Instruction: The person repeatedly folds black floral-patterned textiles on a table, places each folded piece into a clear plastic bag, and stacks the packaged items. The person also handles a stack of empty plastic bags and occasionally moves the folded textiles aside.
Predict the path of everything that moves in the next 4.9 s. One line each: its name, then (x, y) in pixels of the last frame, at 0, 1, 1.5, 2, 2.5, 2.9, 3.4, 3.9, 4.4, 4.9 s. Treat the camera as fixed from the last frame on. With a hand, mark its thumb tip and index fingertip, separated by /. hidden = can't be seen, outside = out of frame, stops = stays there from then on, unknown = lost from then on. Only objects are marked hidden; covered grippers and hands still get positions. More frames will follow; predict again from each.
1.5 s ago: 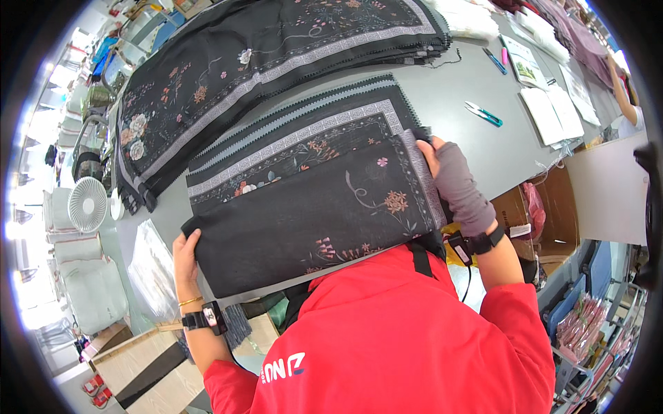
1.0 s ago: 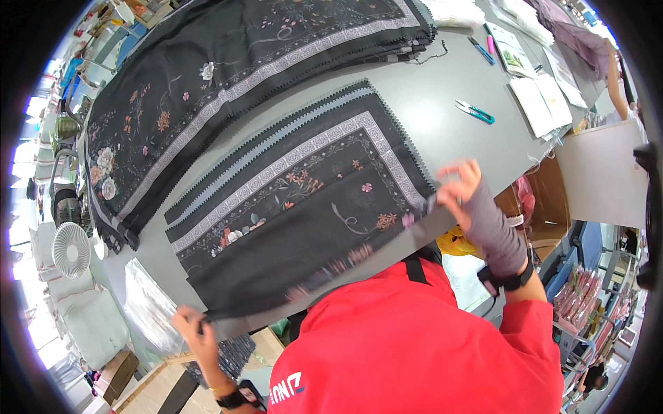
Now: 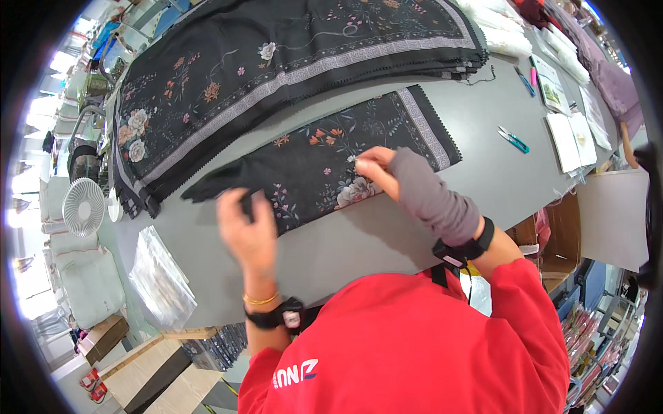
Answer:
black floral scarf: (326, 160) (335, 163) (311, 182) (309, 184) (304, 176) (304, 191) (322, 186) (322, 186) (322, 186) (319, 196)
clear plastic bag: hidden hidden hidden hidden hidden hidden (162, 278) (214, 230) (308, 258) (192, 211)
left hand: (257, 205)/(245, 201) (347, 193)/(337, 166) (286, 194)/(287, 192) (293, 198)/(272, 185) (345, 191)/(343, 190) (339, 252)/(342, 219) (179, 268)/(176, 274) (227, 277)/(224, 274) (270, 298)/(269, 288) (243, 252)/(221, 242)
right hand: (366, 172)/(365, 161) (393, 149)/(400, 139) (332, 200)/(324, 161) (331, 177)/(314, 159) (362, 199)/(354, 173) (367, 178)/(345, 170) (343, 193)/(320, 163) (255, 268)/(235, 265) (355, 262)/(351, 258) (319, 234)/(287, 192)

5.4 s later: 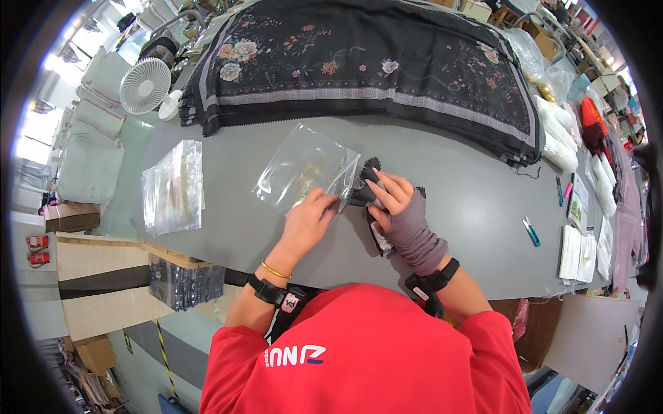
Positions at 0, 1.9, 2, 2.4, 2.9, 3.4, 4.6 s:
black floral scarf: (385, 202) (321, 172) (321, 172) (324, 168) (328, 173) (324, 179) (337, 175)
clear plastic bag: (308, 171) (320, 173) (321, 173) (324, 171) (329, 176) (325, 182) (337, 179)
left hand: (334, 213)/(333, 199) (359, 250)/(347, 216) (359, 250)/(347, 216) (361, 248)/(349, 216) (332, 221)/(336, 208) (336, 201)/(341, 164) (292, 189)/(289, 164)
right hand: (365, 211)/(359, 186) (304, 173)/(313, 138) (301, 174)/(310, 137) (296, 182)/(301, 141) (303, 197)/(305, 150) (328, 239)/(345, 180) (341, 215)/(326, 191)

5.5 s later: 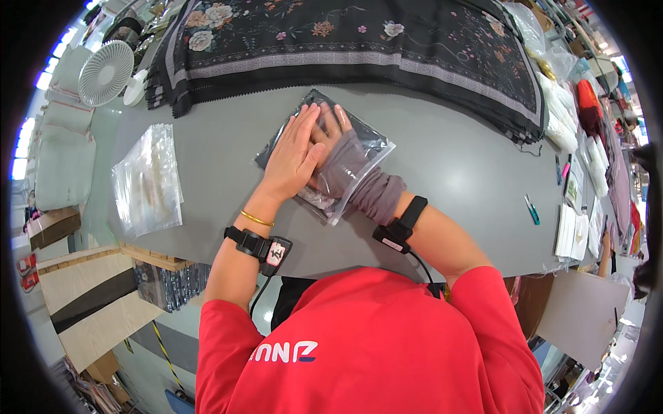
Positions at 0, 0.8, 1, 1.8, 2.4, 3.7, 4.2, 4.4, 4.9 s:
black floral scarf: (323, 153) (321, 155) (316, 155) (319, 172) (200, 304) hidden hidden hidden hidden
clear plastic bag: (326, 156) (322, 158) (317, 159) (321, 173) (203, 302) hidden hidden hidden hidden
black floral scarf: (368, 25) (368, 25) (368, 25) (368, 25) (368, 25) (368, 25) (383, 29) (377, 32) (382, 34)
thin black fabric strip: (531, 152) (531, 152) (531, 152) (531, 152) (531, 152) (531, 152) (522, 154) (529, 158) (542, 166)
left hand: (322, 146)/(317, 110) (347, 185)/(352, 145) (327, 227)/(331, 214) (330, 239)/(322, 235) (198, 331)/(195, 311) (327, 99)/(321, 113) (514, 123)/(517, 120) (513, 108)/(511, 106) (526, 124)/(530, 121)
right hand: (301, 173)/(299, 131) (379, 189)/(382, 154) (370, 181)/(372, 146) (380, 181)/(361, 173) (252, 303)/(231, 314) (519, 128)/(518, 130) (519, 148)/(520, 145) (537, 150)/(543, 144) (525, 133)/(525, 134)

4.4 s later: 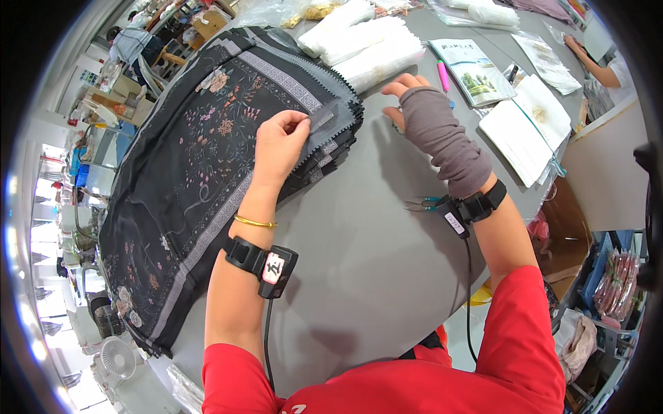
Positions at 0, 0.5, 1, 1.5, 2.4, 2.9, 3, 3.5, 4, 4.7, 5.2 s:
black floral scarf: (202, 176) (202, 178) (189, 188) (195, 169) (178, 183) (170, 180) (174, 185) (143, 123) (230, 64) (239, 254) (231, 257)
thin black fabric strip: (379, 142) (413, 113) stops
left hand: (307, 123)/(306, 122) (323, 129)/(323, 122) (345, 117)/(332, 127) (157, 306)/(156, 298) (158, 291)/(155, 289) (152, 289)/(150, 290) (150, 295)/(148, 297) (223, 283)/(198, 267) (161, 361)/(154, 360) unknown
right hand: (390, 108)/(388, 92) (353, 119)/(358, 114) (365, 73)/(338, 55) (452, 23)/(443, 16) (168, 263)/(162, 267) (162, 278)/(156, 280) (156, 288)/(150, 287) unknown

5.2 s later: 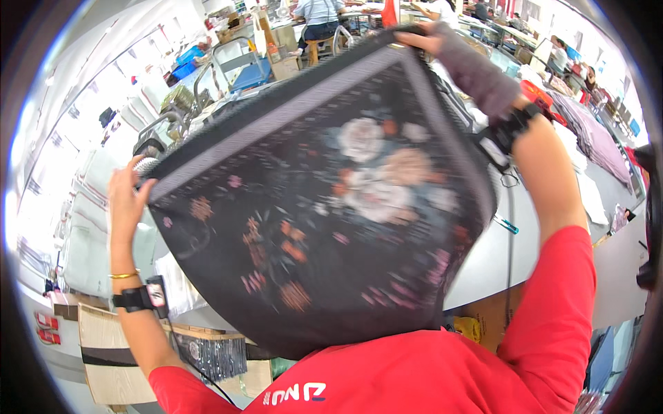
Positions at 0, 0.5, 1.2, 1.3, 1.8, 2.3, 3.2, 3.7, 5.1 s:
black floral scarf: (326, 202) (156, 171) (335, 229) (326, 236) (346, 262) (342, 252) (351, 251) (346, 230) (362, 220)
right hand: (399, 41)/(397, 41) (349, 46)/(341, 44) (409, 285)/(398, 273) (400, 306)/(395, 298) (471, 299)/(464, 302) (432, 214)/(435, 217) (444, 286)/(445, 254) (419, 183)/(421, 182) (367, 237)/(372, 224)

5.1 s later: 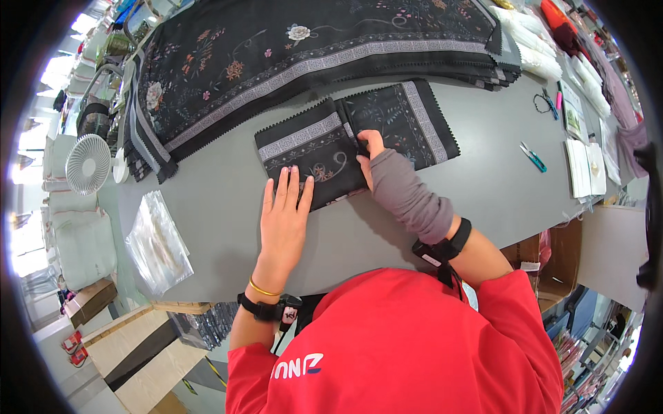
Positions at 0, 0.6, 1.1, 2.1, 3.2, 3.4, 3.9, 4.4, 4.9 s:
black floral scarf: (352, 143) (327, 154) (306, 170) (335, 175) (335, 175) (336, 181) (348, 186) (322, 181) (315, 177)
clear plastic bag: hidden hidden hidden (156, 238) (157, 218) (239, 185) (268, 179) (267, 165) (272, 164)
left hand: (292, 211)/(307, 179) (348, 194)/(345, 159) (281, 172)/(284, 163) (171, 230)/(171, 229) (178, 259)/(166, 251) (301, 219)/(279, 200) (312, 209)/(299, 187) (306, 204)/(313, 168) (347, 249)/(348, 224)
right hand: (359, 161)/(365, 141) (378, 128)/(382, 113) (340, 192)/(339, 151) (305, 189)/(292, 167) (339, 207)/(308, 173) (332, 227)/(297, 184) (332, 200)/(313, 181) (300, 207)/(284, 183) (351, 196)/(318, 178)

